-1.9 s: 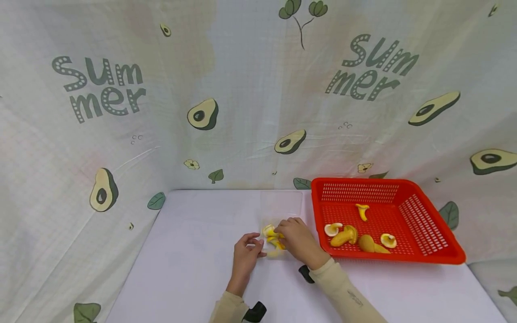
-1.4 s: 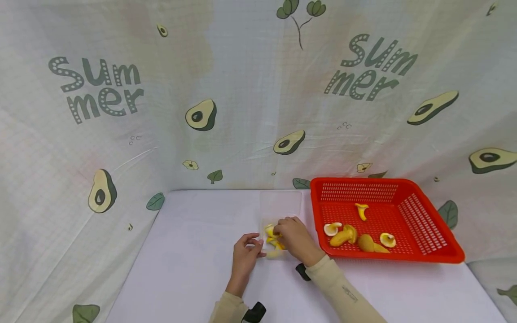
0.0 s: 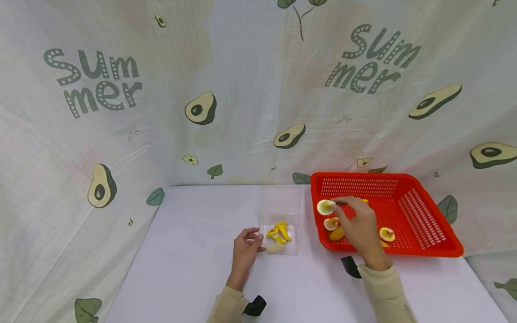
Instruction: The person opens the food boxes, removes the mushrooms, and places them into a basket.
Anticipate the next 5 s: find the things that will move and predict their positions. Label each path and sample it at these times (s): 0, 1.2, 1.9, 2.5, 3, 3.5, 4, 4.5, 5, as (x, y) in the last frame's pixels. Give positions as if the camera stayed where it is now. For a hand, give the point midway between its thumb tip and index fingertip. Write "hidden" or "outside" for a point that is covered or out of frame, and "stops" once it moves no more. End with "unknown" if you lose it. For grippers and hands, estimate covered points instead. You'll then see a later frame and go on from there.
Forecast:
white-capped yellow mushroom: (326, 207) (340, 208) stops
pale-capped yellow mushroom: (275, 249) (275, 249) (275, 249) (275, 246) (276, 239) (280, 231) (317, 216) (342, 212) (345, 223)
right hand: (337, 207) (340, 213) (285, 240) (279, 247) (283, 247) (289, 242) (326, 228) (350, 223) (321, 232)

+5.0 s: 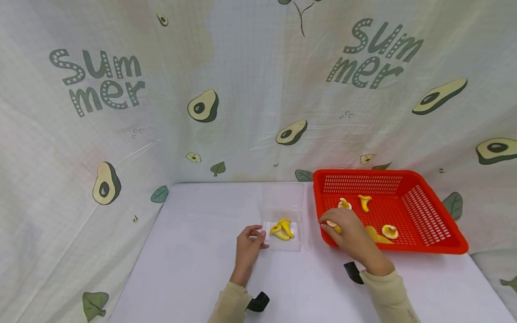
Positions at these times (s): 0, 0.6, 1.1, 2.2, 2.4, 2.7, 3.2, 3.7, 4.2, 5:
pale-capped yellow mushroom: (346, 219) (349, 233) stops
yellow chanterelle mushroom: (286, 227) (285, 228) hidden (283, 223) (295, 219) (315, 214) (337, 210) (348, 209) (350, 209) (336, 230)
right hand: (324, 229) (281, 235) (276, 236) (283, 224) (296, 220) (319, 216) (345, 212) (357, 210) (357, 200) (329, 213)

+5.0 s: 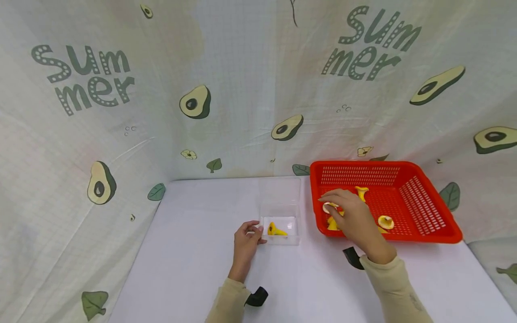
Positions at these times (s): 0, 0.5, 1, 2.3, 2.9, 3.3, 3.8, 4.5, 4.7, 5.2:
yellow chanterelle mushroom: (276, 231) (276, 231) (276, 231) (274, 231) (281, 221) (295, 212) (323, 209) (353, 206) (357, 205) (364, 204)
right hand: (326, 208) (277, 228) (270, 231) (273, 232) (282, 222) (299, 212) (329, 210) (362, 209) (366, 208) (374, 207)

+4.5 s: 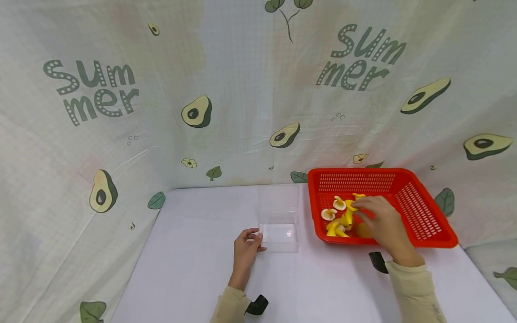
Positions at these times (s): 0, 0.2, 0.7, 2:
yellow chanterelle mushroom: (350, 211) (354, 209) (360, 208) (349, 202)
right hand: (358, 213) (362, 213) (370, 211) (373, 215)

